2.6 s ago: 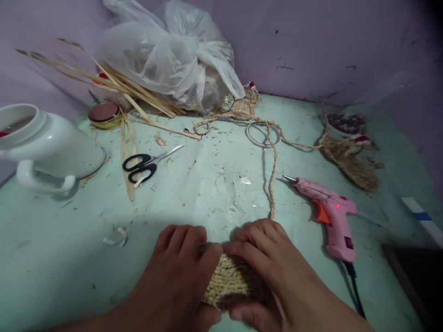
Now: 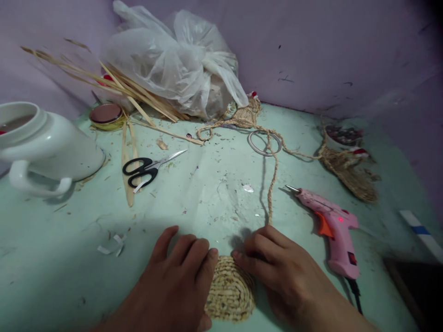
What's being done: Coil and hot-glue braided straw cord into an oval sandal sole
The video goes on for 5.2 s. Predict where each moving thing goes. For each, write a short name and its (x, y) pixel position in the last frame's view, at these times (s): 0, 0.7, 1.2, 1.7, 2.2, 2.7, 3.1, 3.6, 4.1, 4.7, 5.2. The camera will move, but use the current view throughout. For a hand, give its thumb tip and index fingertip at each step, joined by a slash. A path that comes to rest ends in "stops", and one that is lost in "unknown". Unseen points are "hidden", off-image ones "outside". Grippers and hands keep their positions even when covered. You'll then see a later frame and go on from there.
oval coiled straw sole: (215, 289) (218, 290) (216, 294) (215, 294) (214, 290) (203, 289) (204, 282) (202, 287) (208, 284) (215, 296) (217, 286)
left hand: (201, 299)/(217, 259) (200, 304)/(214, 280) (206, 319)/(212, 283) (206, 325)/(211, 290) (210, 314)/(209, 283) (203, 272)/(211, 267) (200, 256)/(211, 260) (200, 257)/(211, 257) (202, 306)/(209, 268) (203, 303)/(209, 267) (200, 303)/(208, 272)
right hand: (251, 259)/(235, 268) (249, 300)/(235, 275) (229, 326)/(226, 299) (226, 324)/(227, 300) (227, 319)/(228, 297) (211, 323)/(204, 311) (210, 318)/(205, 316) (211, 322)/(204, 318) (211, 322)/(204, 314) (256, 310)/(239, 305) (254, 252)/(230, 245)

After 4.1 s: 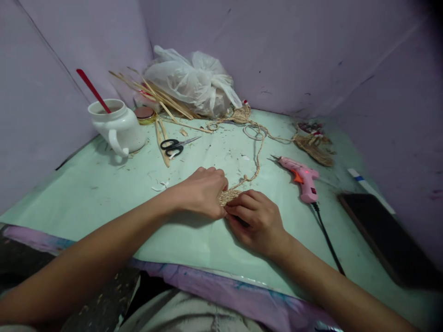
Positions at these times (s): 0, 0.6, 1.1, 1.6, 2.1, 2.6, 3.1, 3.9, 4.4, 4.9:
left hand: (223, 209)/(224, 196) (223, 209)/(224, 197) (222, 208)/(224, 198) (223, 208)/(225, 198) (223, 208)/(226, 199) (224, 208)/(226, 198) (224, 209)/(226, 200) (224, 209)/(226, 198) (225, 205)/(228, 193) (208, 182)/(205, 187)
right hand: (229, 214)/(224, 216) (254, 198)/(245, 196) (252, 181)/(238, 176) (245, 188)/(232, 191) (245, 188)/(231, 191) (241, 200)/(233, 190) (240, 200)/(232, 190) (240, 200)/(232, 191) (240, 200)/(232, 191) (239, 207)/(235, 195)

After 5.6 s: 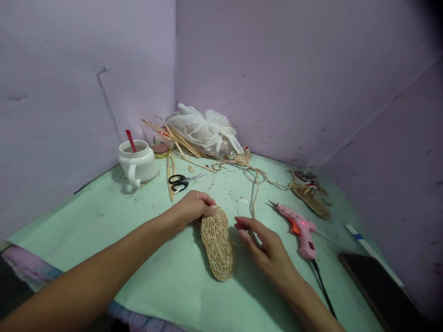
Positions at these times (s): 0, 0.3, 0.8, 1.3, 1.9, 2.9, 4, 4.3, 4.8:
oval coiled straw sole: (217, 243) (219, 236) (242, 222) (237, 218) (244, 250) (222, 245) (220, 248) (219, 246) (218, 244)
left hand: (217, 213)/(218, 212) (222, 204)/(222, 203) (235, 207)/(231, 198) (246, 225)/(238, 221) (247, 262)/(239, 263) (222, 227)/(210, 222) (210, 210)/(200, 218) (209, 220)/(206, 227) (200, 190)/(198, 184)
right hand: (242, 232)/(235, 221) (238, 237)/(232, 220) (249, 222)/(246, 215) (249, 222)/(248, 211) (242, 222)/(236, 212) (227, 278)/(218, 260) (245, 264)/(236, 257) (243, 263)/(233, 255) (241, 265)/(232, 256)

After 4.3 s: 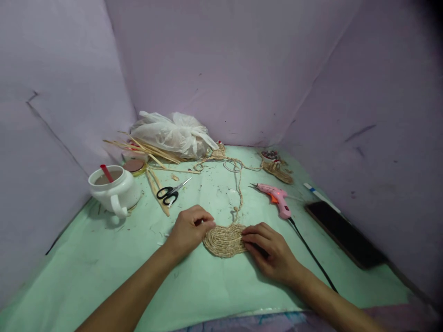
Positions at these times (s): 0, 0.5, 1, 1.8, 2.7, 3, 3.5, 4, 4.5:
oval coiled straw sole: (227, 241) (225, 240) (226, 239) (233, 236) (236, 246) (230, 236) (221, 220) (222, 222) (219, 218)
pink hot glue gun: (276, 195) (276, 195) (276, 195) (276, 195) (279, 193) (283, 186) (279, 190) (279, 190) (281, 187)
left hand: (211, 222)/(210, 229) (192, 197)/(188, 192) (193, 205)/(192, 199) (228, 236)/(221, 224) (227, 239)/(223, 221) (231, 231)/(227, 236) (225, 214)/(220, 218) (225, 218)/(221, 221) (224, 211)/(218, 215)
right hand: (249, 246)/(240, 243) (248, 248)/(239, 244) (250, 246)/(241, 242) (288, 202)/(288, 201) (280, 201)/(278, 202) (282, 197)/(274, 197) (278, 203)/(270, 200) (281, 204)/(271, 206) (282, 198)/(273, 199)

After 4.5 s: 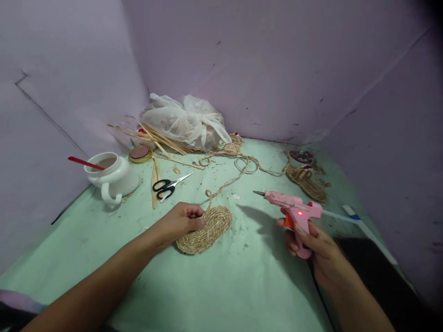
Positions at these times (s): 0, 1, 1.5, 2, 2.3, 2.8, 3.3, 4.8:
oval coiled straw sole: (204, 231) (206, 241) (206, 240) (206, 234) (206, 239) (205, 245) (205, 245) (207, 247)
pink hot glue gun: (296, 210) (282, 217) (282, 223) (287, 212) stops
left hand: (211, 223)/(204, 226) (211, 235)/(210, 238) (211, 235)/(210, 236) (214, 227)/(210, 229) (214, 229)/(210, 231) (215, 234)/(213, 235) (215, 235)/(213, 236) (216, 238)/(215, 239)
right hand: (294, 225)/(282, 221) (284, 226)/(271, 235) (287, 233)/(273, 240) (295, 224)/(296, 221) (264, 219)/(262, 211) (242, 230)/(242, 220) (238, 236)/(242, 223) (234, 244)/(237, 227)

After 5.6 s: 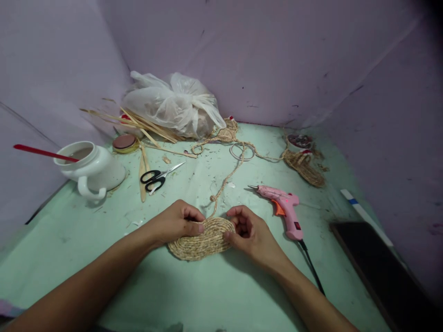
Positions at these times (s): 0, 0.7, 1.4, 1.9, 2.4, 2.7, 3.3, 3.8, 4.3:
oval coiled straw sole: (202, 239) (199, 229) (190, 232) stops
straw sandal with red and white pompoms: (304, 168) (304, 168) (311, 161) (202, 201) (195, 199) (196, 201) (198, 202) stops
left hand: (209, 233)/(208, 232) (202, 210)/(196, 197) unknown
right hand: (224, 236)/(228, 219) (334, 177)/(335, 175) (322, 156)/(322, 155) (210, 211)/(213, 212) (203, 237)/(205, 221) (203, 239)/(204, 224) (205, 238)/(205, 222) (205, 236)/(207, 225) (206, 237)/(207, 226)

